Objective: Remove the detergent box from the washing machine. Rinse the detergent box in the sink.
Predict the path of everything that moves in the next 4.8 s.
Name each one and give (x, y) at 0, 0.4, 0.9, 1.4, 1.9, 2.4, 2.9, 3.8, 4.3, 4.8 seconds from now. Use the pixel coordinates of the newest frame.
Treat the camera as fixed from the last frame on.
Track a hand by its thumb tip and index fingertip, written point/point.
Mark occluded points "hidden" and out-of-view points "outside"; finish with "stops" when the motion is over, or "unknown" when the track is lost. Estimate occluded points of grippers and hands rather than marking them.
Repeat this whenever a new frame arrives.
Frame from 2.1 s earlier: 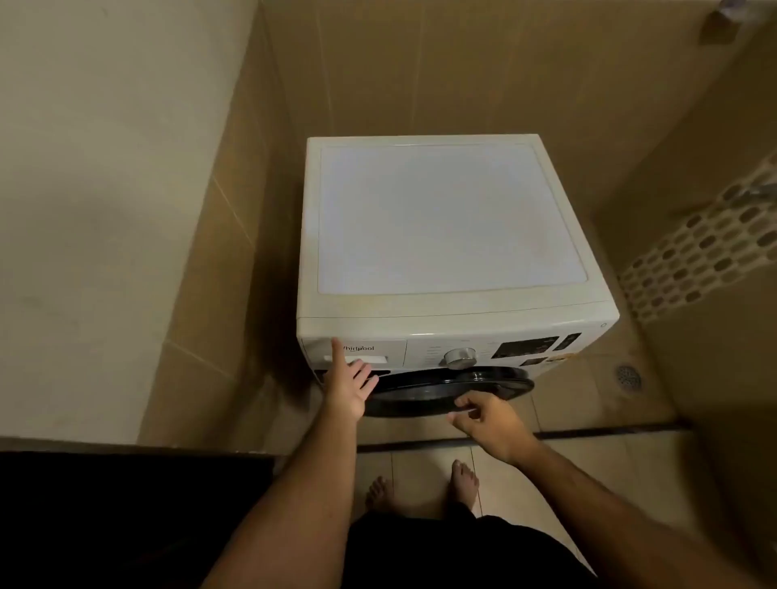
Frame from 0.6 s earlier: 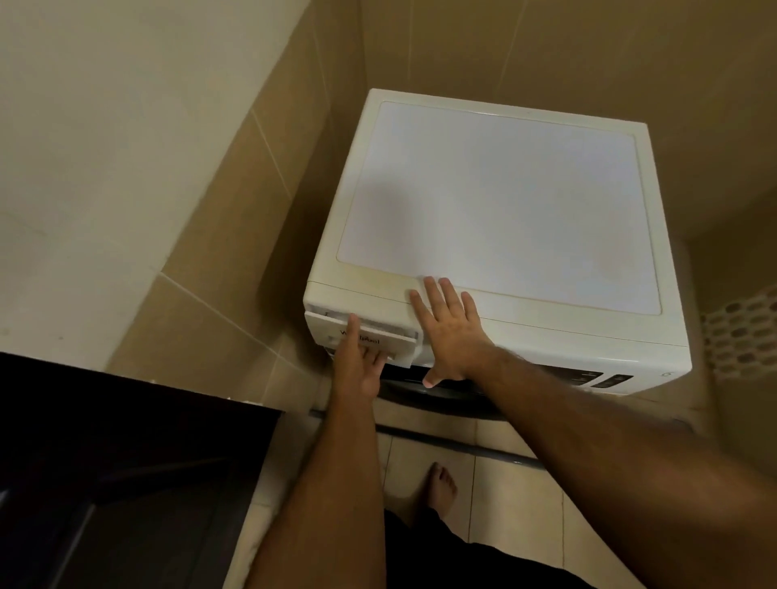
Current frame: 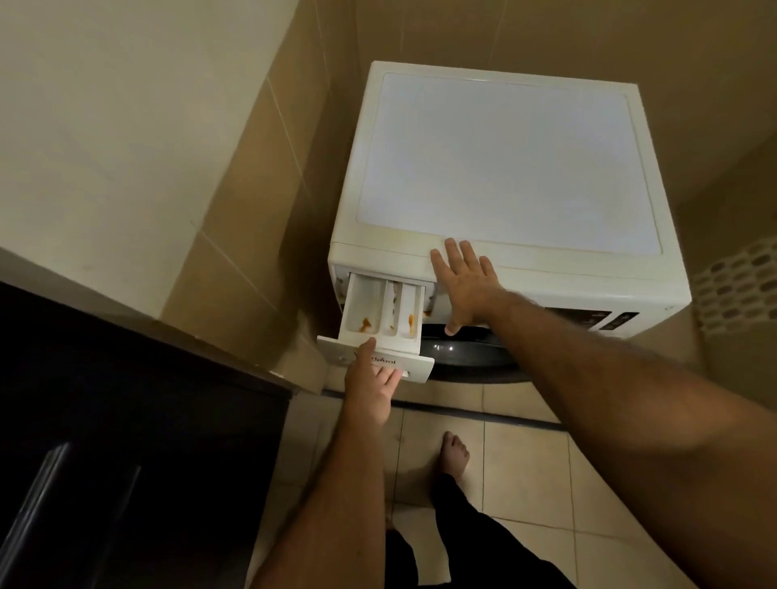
white detergent drawer: (381, 313) (380, 323) (379, 319) (382, 321) (382, 323) (380, 329) (365, 381) (525, 267) outside outside
left hand: (388, 353)/(375, 347) (381, 359)/(373, 358) (381, 358)/(367, 358) (378, 358)/(347, 367) (379, 358)/(344, 353) (374, 381)/(340, 376) (348, 454)/(326, 435) (429, 288)/(417, 237) (693, 145)/(700, 118) outside
right hand: (452, 333)/(438, 247) (448, 343)/(441, 261) (433, 312)/(435, 283) (415, 312)/(415, 285) (414, 317)/(414, 291) (415, 348)/(416, 294) (399, 404)/(419, 350) (534, 320)/(557, 294) outside/(764, 263) outside

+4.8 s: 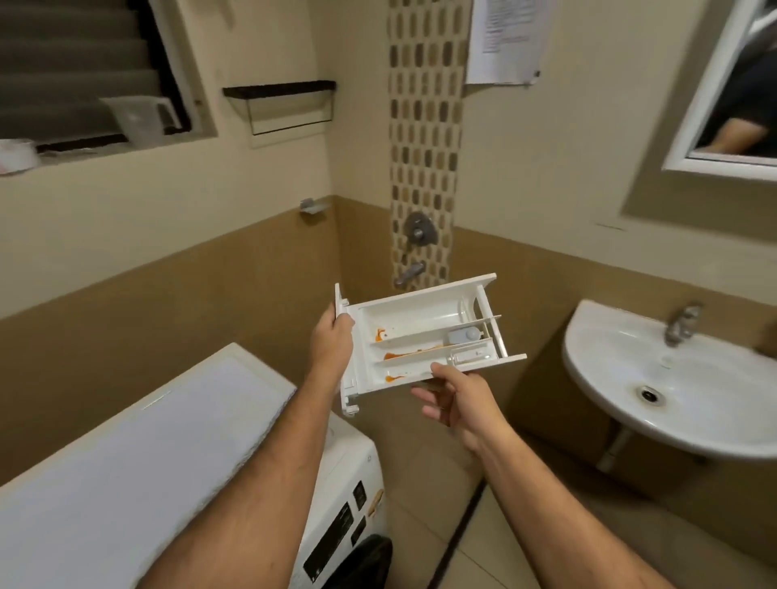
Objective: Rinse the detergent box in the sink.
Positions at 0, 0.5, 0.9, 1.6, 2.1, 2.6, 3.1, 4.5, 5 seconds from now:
white detergent drawer: (419, 340) (540, 346) (653, 337) (728, 341) (711, 352) (700, 364) (703, 372) (713, 376) (712, 374)
left hand: (346, 321)/(356, 305) (469, 313)/(479, 304) (588, 305)/(585, 295) (665, 317)/(650, 319) (646, 342)/(650, 337) (655, 359)/(648, 356) (661, 360)/(654, 361) (668, 355)/(653, 364) (672, 353)/(652, 363)
right hand: (430, 365)/(422, 364) (547, 375)/(540, 371) (659, 364)/(651, 359) (726, 363)/(722, 359) (711, 371)/(706, 369) (727, 360)/(722, 369) (719, 313)/(726, 318) (703, 320)/(705, 320) (708, 314)/(707, 318)

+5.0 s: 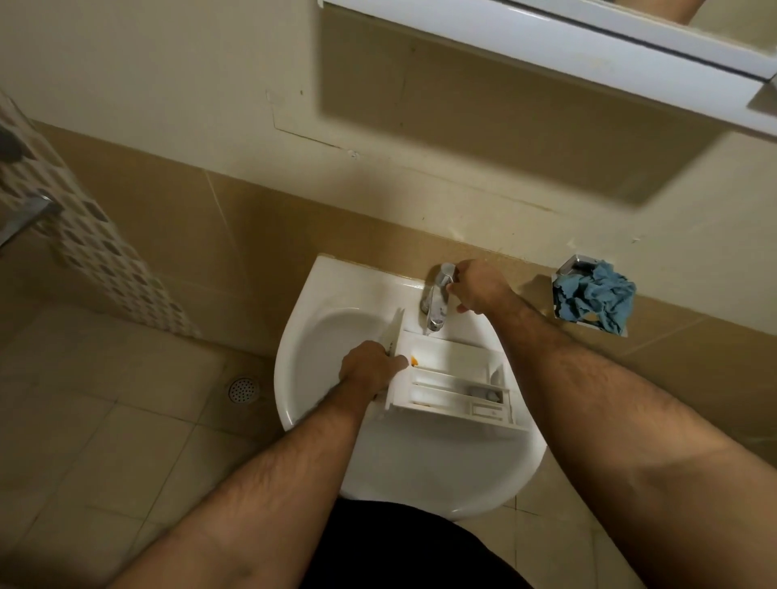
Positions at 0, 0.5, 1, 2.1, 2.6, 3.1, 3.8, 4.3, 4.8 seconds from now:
white detergent drawer: (452, 383) (451, 382) (452, 383) (471, 360) (465, 357) (444, 369) (439, 373) (437, 374) (448, 375)
left hand: (408, 359)/(389, 368) (407, 362)/(390, 371) (404, 368)/(393, 374) (414, 371)/(412, 374) (408, 368)/(406, 368) (382, 366)/(379, 359) (380, 354)/(371, 350) (374, 361)/(371, 351) (384, 364)/(392, 323)
right hand: (455, 284)/(453, 291) (455, 284)/(454, 290) (447, 282)/(452, 288) (437, 344)/(430, 347) (428, 358)/(440, 363) (435, 357)/(456, 364) (420, 366)/(432, 379) (458, 385)/(446, 384) (453, 380)/(446, 368)

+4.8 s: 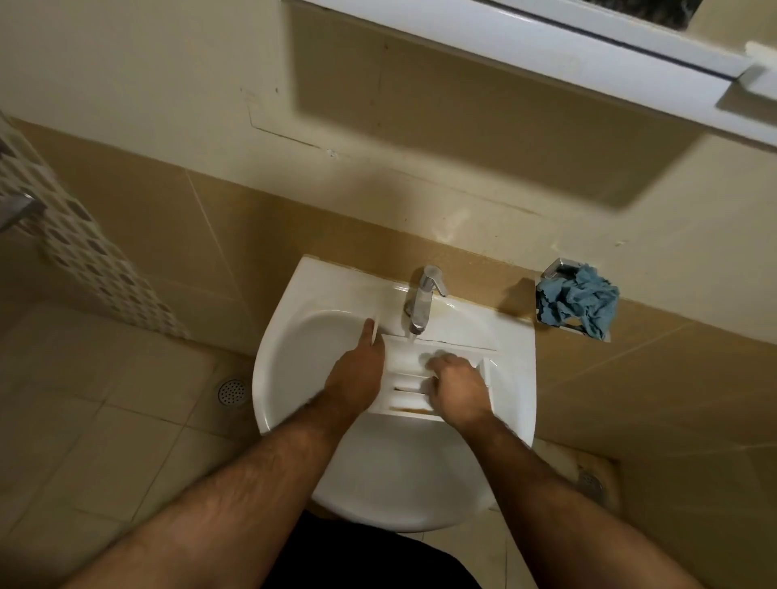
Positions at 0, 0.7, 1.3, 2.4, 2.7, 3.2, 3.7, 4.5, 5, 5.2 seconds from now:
white detergent drawer: (430, 379) (432, 378) (435, 378) (438, 380) (400, 377) (377, 364) (388, 378) (408, 401) (415, 397) (418, 396)
left hand: (365, 367)/(374, 325) (375, 358)/(379, 320) (374, 342)/(370, 308) (374, 341)/(374, 306) (338, 344)/(341, 310) (313, 346)/(308, 308) (339, 381)/(316, 336) (382, 361)/(371, 361) (389, 363)/(388, 369) (387, 371)/(388, 370)
right hand: (435, 384)/(429, 371) (402, 358)/(416, 331) (387, 357)/(406, 329) (392, 350)/(415, 328) (408, 361)/(426, 337) (439, 362)/(483, 371) (431, 381)/(438, 377) (442, 371)/(433, 377) (439, 351)/(436, 349) (437, 346)/(436, 346)

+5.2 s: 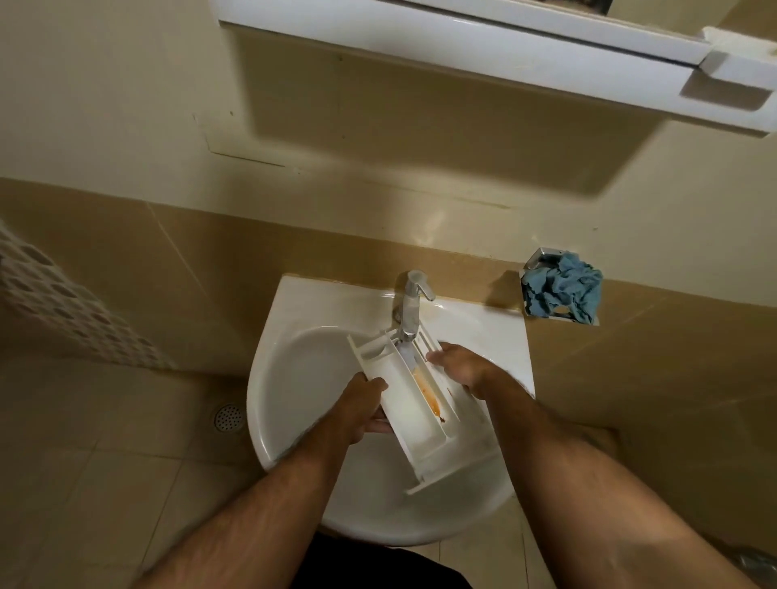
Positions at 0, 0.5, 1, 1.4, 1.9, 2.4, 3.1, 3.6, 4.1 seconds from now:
white detergent drawer: (419, 404) (411, 407) (411, 392) (407, 382) (415, 386) (407, 386) (381, 383) (397, 396) (404, 391)
left hand: (384, 384)/(385, 382) (378, 387)/(372, 380) (379, 382)/(380, 378) (372, 383)/(372, 369) (375, 381)/(373, 371) (367, 377)/(354, 373) (362, 332)/(329, 341) (378, 406)/(396, 339) (375, 379)/(421, 329)
right hand: (431, 351)/(430, 351) (421, 353)/(424, 349) (438, 353)/(433, 356) (441, 357)/(447, 351) (407, 376)/(398, 351) (410, 391)/(401, 370) (390, 412)/(407, 390) (417, 418)/(422, 402) (420, 420)/(424, 400)

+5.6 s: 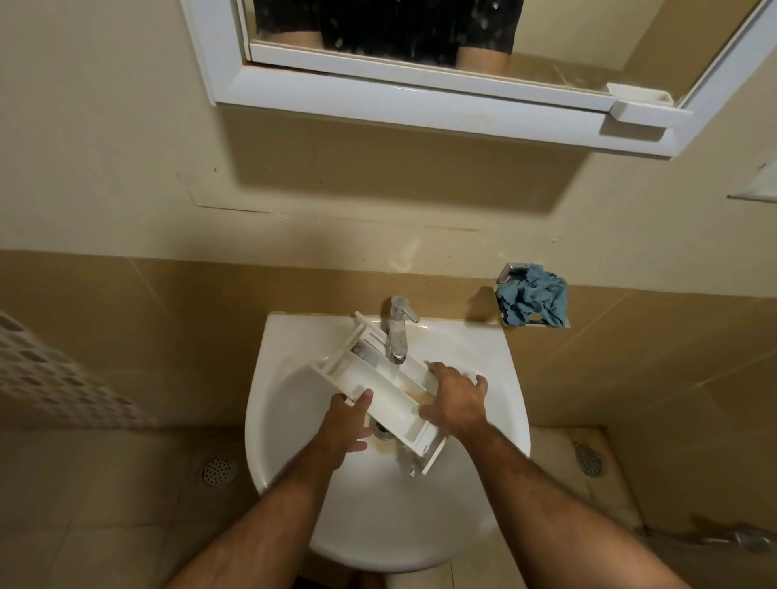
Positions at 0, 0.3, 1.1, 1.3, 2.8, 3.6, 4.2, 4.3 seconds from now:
white detergent drawer: (387, 390) (382, 378) (382, 404) (396, 415) (404, 402) (387, 418) (392, 407) (389, 409)
left hand: (370, 388)/(356, 397) (368, 383)/(353, 385) (353, 386)/(321, 388) (353, 379)/(294, 382) (356, 379)/(353, 383) (369, 419)/(359, 393) (372, 370)/(359, 361) (368, 370)/(359, 364)
right hand: (418, 405)/(428, 361) (409, 394)/(421, 352) (414, 418)/(420, 373) (430, 422)/(427, 380) (435, 407)/(425, 357) (407, 443)/(436, 401) (405, 413)/(423, 380) (403, 397)/(398, 377)

